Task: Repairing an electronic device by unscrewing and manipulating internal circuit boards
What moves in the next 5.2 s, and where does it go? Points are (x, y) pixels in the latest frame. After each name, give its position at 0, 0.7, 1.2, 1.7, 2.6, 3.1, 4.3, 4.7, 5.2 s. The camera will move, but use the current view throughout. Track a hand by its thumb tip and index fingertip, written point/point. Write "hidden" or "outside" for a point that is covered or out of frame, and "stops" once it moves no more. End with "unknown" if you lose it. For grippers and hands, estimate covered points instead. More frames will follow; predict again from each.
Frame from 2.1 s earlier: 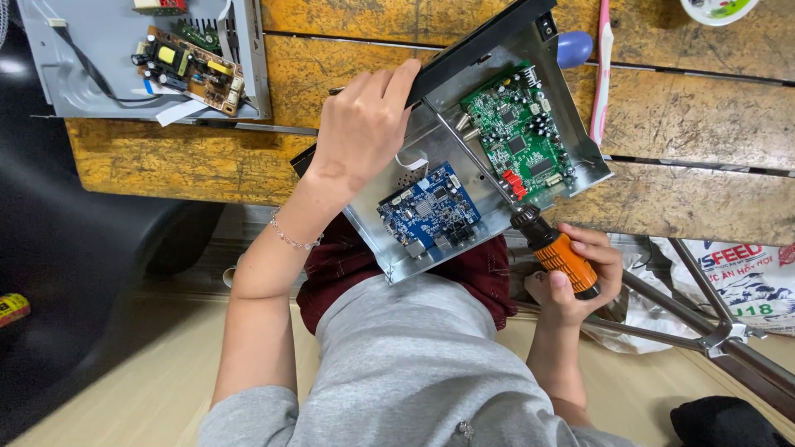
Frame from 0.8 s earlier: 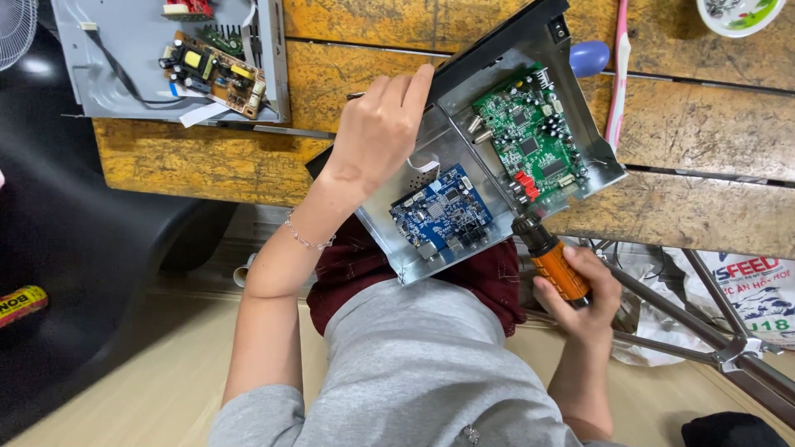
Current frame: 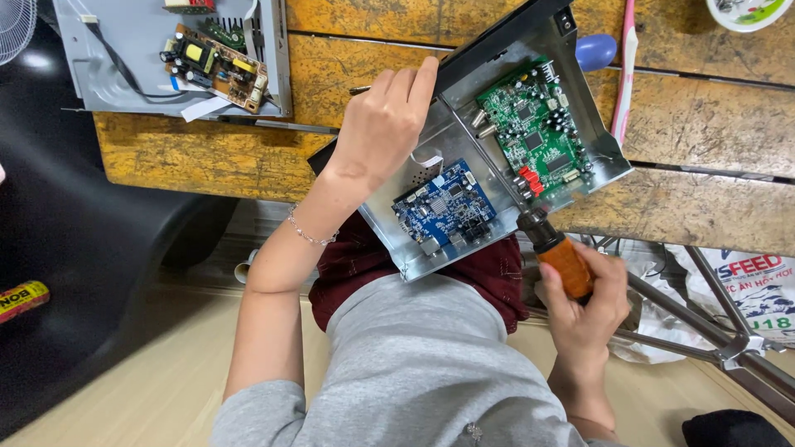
orange and black handled screwdriver: (533, 222) (542, 222) (531, 226) (521, 228) (529, 223) (738, 208) (650, 151) stops
left hand: (409, 82)/(429, 59) (407, 82)/(432, 58) (409, 82)/(434, 60) (405, 81)/(435, 58) (404, 79)/(430, 57) (408, 85)/(434, 60) (395, 109)/(439, 62) (398, 106)/(439, 60) (411, 97)/(442, 64)
right hand: (548, 266)/(582, 248) (573, 256)/(594, 238) (553, 322)/(604, 296) (556, 264)/(566, 245) (586, 280)/(582, 244) (728, 261)/(741, 244) (463, 108)/(467, 123) (447, 96)/(467, 123) (459, 97)/(460, 105)

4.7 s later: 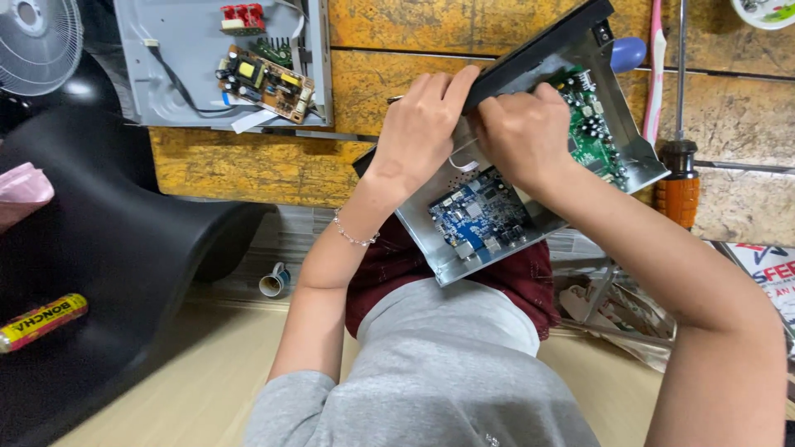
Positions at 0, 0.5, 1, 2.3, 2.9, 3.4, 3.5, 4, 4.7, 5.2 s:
left hand: (430, 115)/(471, 70) (442, 106)/(473, 73) (448, 102)/(474, 73) (453, 117)/(480, 71) (451, 115)/(480, 73) stops
right hand: (476, 104)/(496, 128) (487, 105)/(489, 112) (481, 105)/(492, 116) (488, 118)/(497, 115) (491, 119)/(503, 120) (491, 118)/(500, 122) (489, 119)/(500, 119) (487, 119)/(498, 116) (492, 119)/(499, 119) (492, 114)/(500, 118)

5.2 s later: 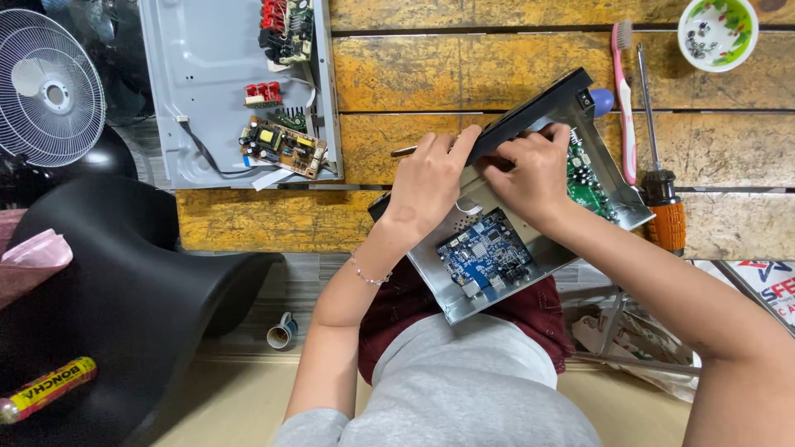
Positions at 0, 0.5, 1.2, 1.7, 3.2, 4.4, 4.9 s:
open metal device chassis with blue and green circuit boards: (514, 202) (514, 203) (514, 202) (513, 202) (514, 205) (554, 270) (537, 243)
left hand: (448, 158)/(473, 132) (448, 164)/(474, 133) (454, 171)/(463, 135) (453, 175)/(462, 136) (432, 169)/(453, 147) (519, 227)/(523, 184) (363, 256)/(394, 251)
right hand: (486, 160)/(494, 163) (486, 164)/(496, 170) (482, 162)/(494, 173) (484, 161)/(497, 170) (731, 28)/(730, 47) (625, 367)/(648, 354) (631, 252)/(654, 226)

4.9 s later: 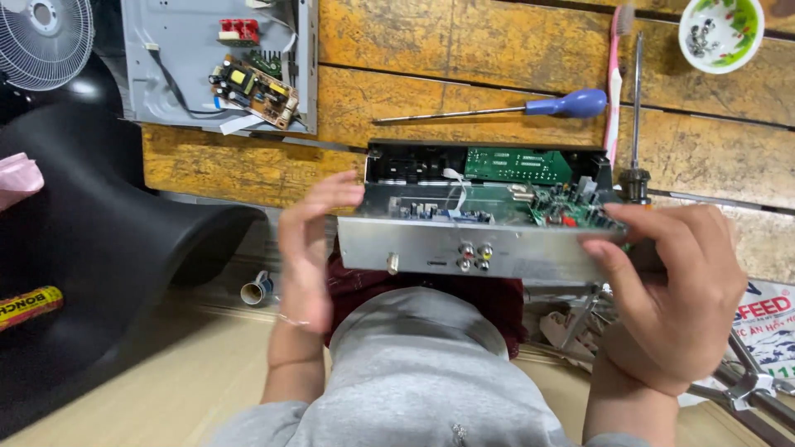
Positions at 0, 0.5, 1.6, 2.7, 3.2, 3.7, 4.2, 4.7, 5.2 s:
open metal device chassis with blue and green circuit boards: (497, 214) (500, 223) (498, 209) (489, 209) (490, 205) (484, 196) stops
blue handled screwdriver: (519, 109) (519, 109) (619, 74) (487, 90) (448, 83) (446, 75) (443, 87) (436, 86) (435, 81)
left hand: (321, 207)/(355, 207) (375, 297)/(364, 226) (371, 278)/(366, 224) (375, 289)/(368, 220) (374, 282)/(372, 212) (370, 281)/(366, 218) (366, 281)/(364, 217) (366, 285)/(367, 216) (378, 237)/(370, 232)
right hand: (588, 234)/(615, 209) (713, 189)/(710, 148) (725, 92)/(782, 87) (657, 220)/(662, 223) (596, 227)/(584, 236) (617, 204)/(562, 265) (601, 187)/(582, 276) (604, 222)/(554, 234) (596, 176)/(590, 264)

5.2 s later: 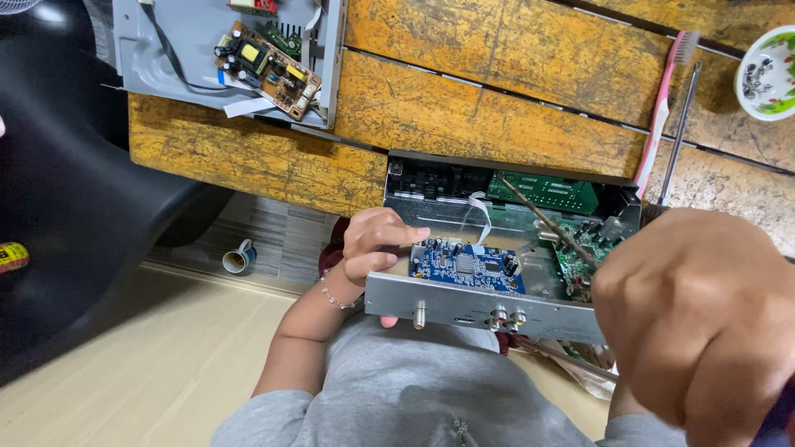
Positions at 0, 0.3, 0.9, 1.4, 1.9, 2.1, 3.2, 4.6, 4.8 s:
left hand: (406, 284)/(394, 272) (389, 328)/(392, 258) (388, 330)/(391, 260) (391, 333)/(395, 263) stops
right hand: (782, 430)/(691, 436) (760, 412)/(707, 405) (739, 435)/(727, 406) (723, 425)/(741, 411) outside/(681, 445) (746, 418)/(750, 401) outside (709, 440)/outside (765, 389)/(750, 388)

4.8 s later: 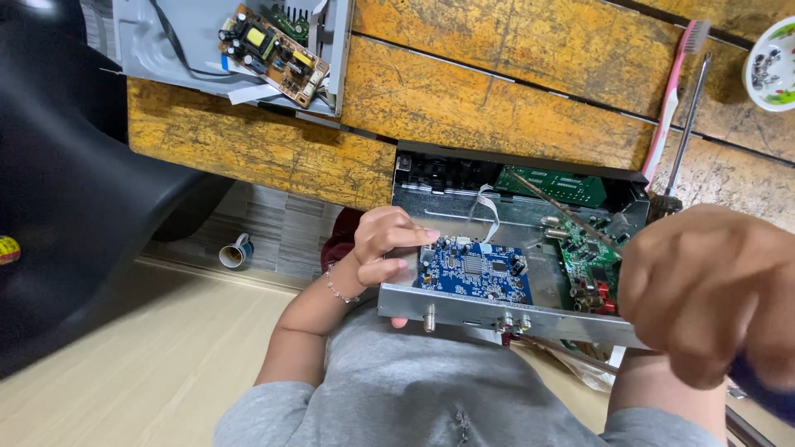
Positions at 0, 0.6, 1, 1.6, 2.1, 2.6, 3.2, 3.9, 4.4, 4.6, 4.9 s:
blue handled screwdriver: (609, 243) (599, 263) (596, 272) (593, 267) (592, 272) (589, 271) (596, 259) (596, 256) (604, 246) (600, 170) (597, 107)
left hand: (399, 328)/(401, 260) (417, 267)/(413, 271) (394, 330)/(397, 261) (396, 326)/(401, 260) (397, 331)/(401, 261) (401, 318)/(407, 256) (405, 284)/(419, 248) (405, 298)/(417, 249) (408, 267)/(432, 243) (410, 264)/(413, 269) (409, 268)/(431, 243)
right hand: (789, 377)/(769, 377) (690, 440)/(698, 413) (769, 446)/(707, 406) (753, 442)/(697, 426) outside/(678, 437) (785, 432)/(677, 445) (729, 410)/(723, 400) (726, 407)/(726, 402) (749, 381)/(735, 383) unknown

